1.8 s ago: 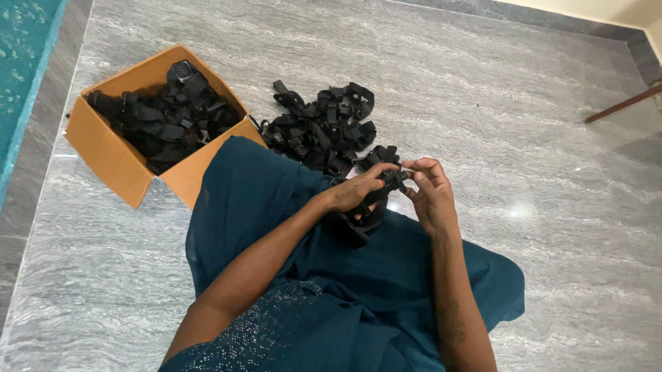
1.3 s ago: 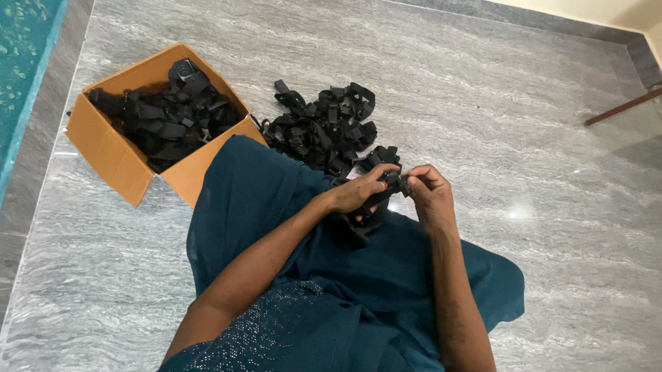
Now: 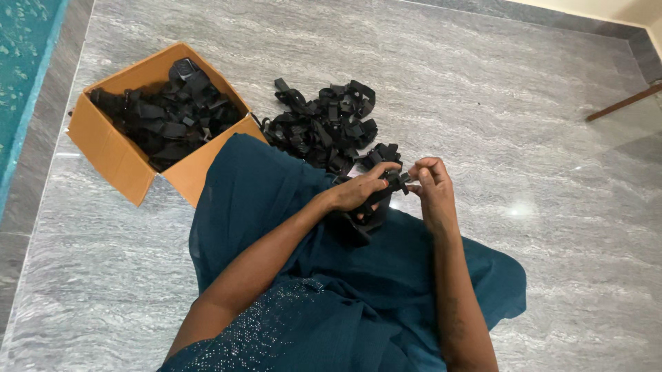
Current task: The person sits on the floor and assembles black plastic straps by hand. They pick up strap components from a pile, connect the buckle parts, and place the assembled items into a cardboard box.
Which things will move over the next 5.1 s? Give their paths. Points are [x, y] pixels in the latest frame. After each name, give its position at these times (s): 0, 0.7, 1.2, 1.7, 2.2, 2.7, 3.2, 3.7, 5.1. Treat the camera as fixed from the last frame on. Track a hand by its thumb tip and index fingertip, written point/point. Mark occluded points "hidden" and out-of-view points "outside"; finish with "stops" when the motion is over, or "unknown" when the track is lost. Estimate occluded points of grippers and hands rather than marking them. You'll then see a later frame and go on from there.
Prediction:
left hand: [384, 183]/[399, 166] [385, 181]/[400, 167] [379, 164]/[401, 165] [374, 163]/[400, 161] [378, 167]/[402, 168] stops
right hand: [422, 173]/[420, 170] [414, 170]/[413, 168] [414, 178]/[411, 165] [407, 180]/[406, 165] [404, 180]/[408, 172] [401, 177]/[406, 174] [401, 176]/[405, 172] [415, 173]/[407, 182] [399, 181]/[394, 175]

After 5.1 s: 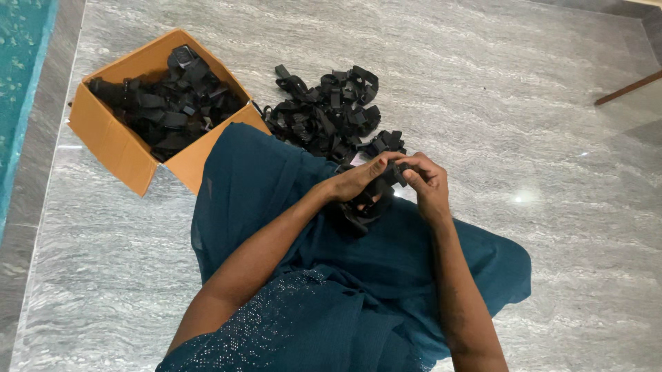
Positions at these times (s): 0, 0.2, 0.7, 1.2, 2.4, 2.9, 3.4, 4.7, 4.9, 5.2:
black strap harness with clamp mount: [373, 193] [372, 192] [373, 202] [373, 191] [363, 174] [359, 168] [360, 171] [248, 90] [173, 44] [161, 64]
left hand: [383, 156]/[405, 158] [381, 158]/[404, 159] [391, 180]/[406, 164] [389, 169]/[404, 152] [364, 172]/[373, 159] [364, 146]/[370, 145] [369, 155]/[374, 147] [260, 72]/[257, 52] [176, 30]/[170, 8] [155, 29]/[153, 26]
right hand: [404, 171]/[398, 165] [404, 174]/[400, 170] [402, 168]/[405, 183] [408, 163]/[397, 171] [409, 146]/[414, 168] [391, 162]/[390, 165] [374, 167]/[376, 175] [394, 178]/[402, 177] [391, 181]/[399, 178] [392, 191]/[397, 186]

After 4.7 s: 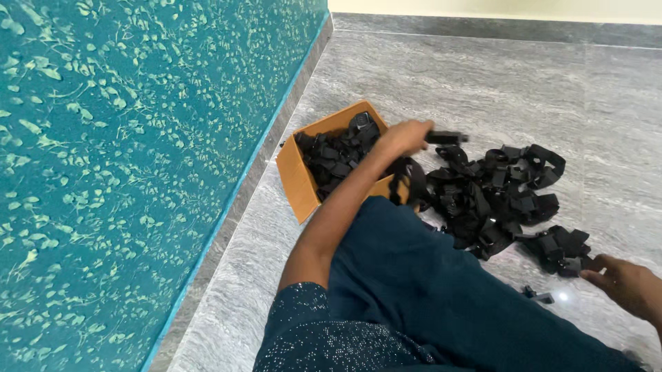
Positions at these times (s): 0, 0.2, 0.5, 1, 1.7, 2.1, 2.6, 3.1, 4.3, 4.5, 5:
black strap harness with clamp mount: [414, 160] [364, 126] [353, 139] hidden hidden hidden hidden hidden hidden hidden hidden
black strap harness with square plate: hidden hidden hidden hidden [456, 186] [515, 187] [542, 217] [593, 284] [541, 233] [538, 233] [545, 236]
left hand: [427, 147]/[427, 131] [369, 117]/[368, 103] [355, 116]/[354, 114] [461, 192]/[468, 188] [463, 187]/[460, 177] [519, 169]/[518, 161] [558, 189]/[559, 180] [530, 220]/[536, 204] [547, 221]/[553, 209] [547, 226]/[551, 214] [555, 225]/[558, 212]
right hand: [579, 272]/[595, 274] [574, 275]/[589, 274] [574, 288]/[584, 284] [550, 270]/[559, 261] [550, 254]/[559, 247] [552, 238]/[587, 216] [536, 248]/[549, 215] [611, 252]/[602, 233] [547, 235]/[555, 224] [546, 235]/[551, 226] [553, 231]/[567, 220]

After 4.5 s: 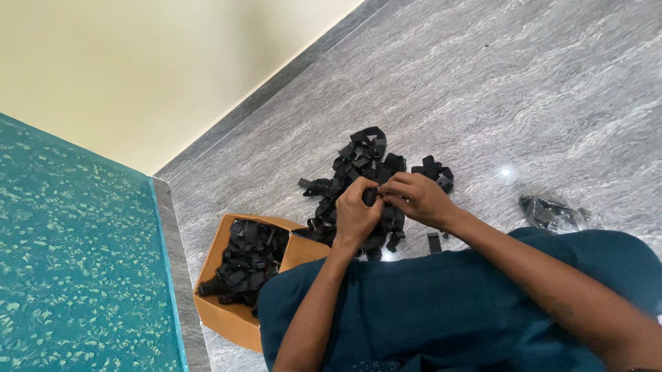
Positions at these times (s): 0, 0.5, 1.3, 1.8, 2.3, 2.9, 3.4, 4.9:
black strap harness with square plate: [381, 204] [385, 203] [391, 197] [383, 193] [379, 182] [381, 180] [369, 186] [385, 205]
left hand: [380, 194]/[374, 186] [381, 191]/[374, 183] [385, 187]/[383, 175] [385, 190]/[376, 179] [384, 193]/[380, 183] [385, 194]/[382, 187] [366, 183]/[360, 174] [375, 208]/[369, 193]
right hand: [386, 200]/[382, 192] [385, 195]/[386, 179] [391, 194]/[387, 181] [394, 194]/[387, 174] [389, 198]/[391, 185] [391, 199]/[395, 195] [382, 207]/[385, 199] [402, 190]/[385, 184]

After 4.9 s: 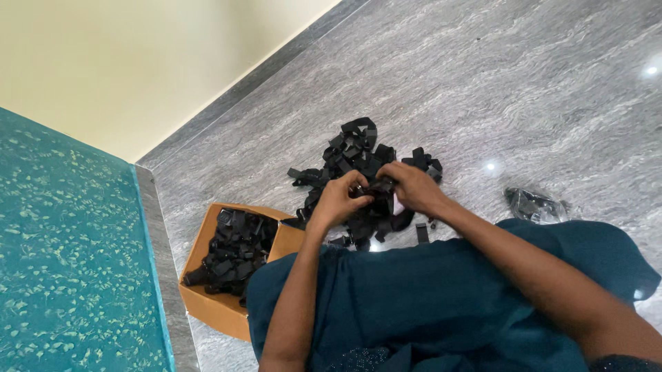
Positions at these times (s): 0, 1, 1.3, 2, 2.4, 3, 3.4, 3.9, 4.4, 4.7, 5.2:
black strap harness with square plate: [379, 196] [370, 188] [370, 187] [374, 184] [364, 182] [366, 184] [369, 178] [363, 175] [351, 166] [371, 168] [392, 164]
left hand: [370, 199]/[363, 184] [365, 189]/[366, 161] [359, 184]/[373, 166] [367, 185]/[378, 171] [374, 208]/[363, 156] [387, 193]/[365, 169] [386, 197]/[364, 158] [376, 187]/[365, 166] [346, 164]/[340, 154] [364, 183]/[348, 151] [384, 195]/[371, 163]
right hand: [397, 182]/[380, 176] [379, 191]/[379, 179] [377, 179]/[377, 179] [373, 189]/[381, 183] [382, 194]/[377, 183] [380, 185]/[375, 168] [381, 186]/[385, 171] [381, 182]/[382, 174] [376, 173]/[382, 157] [388, 169]/[390, 171] [417, 133]/[390, 131]

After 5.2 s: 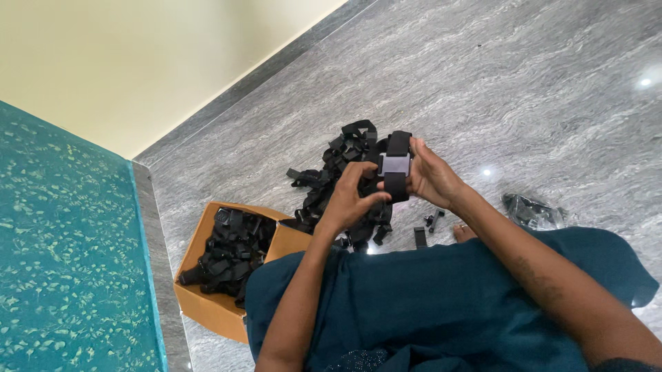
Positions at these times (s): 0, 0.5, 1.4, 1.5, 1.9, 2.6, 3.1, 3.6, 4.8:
black strap harness with square plate: [395, 167] [377, 174] [373, 193] [373, 188] [363, 179] [373, 187] [387, 206] [353, 197] [363, 181]
left hand: [387, 198]/[374, 166] [380, 185]/[366, 161] [368, 192]/[373, 188] [370, 197]/[371, 183] [353, 171]/[351, 157] [372, 211]/[371, 169] [375, 227]/[362, 221] [314, 164]/[325, 166] [284, 156]/[298, 149]
right hand: [421, 137]/[393, 135] [396, 167]/[392, 150] [380, 197]/[386, 191] [383, 190]/[393, 187] [381, 197]/[384, 183] [384, 182]/[381, 174] [483, 98]/[476, 105] [383, 203]/[363, 186] [395, 180]/[390, 180]

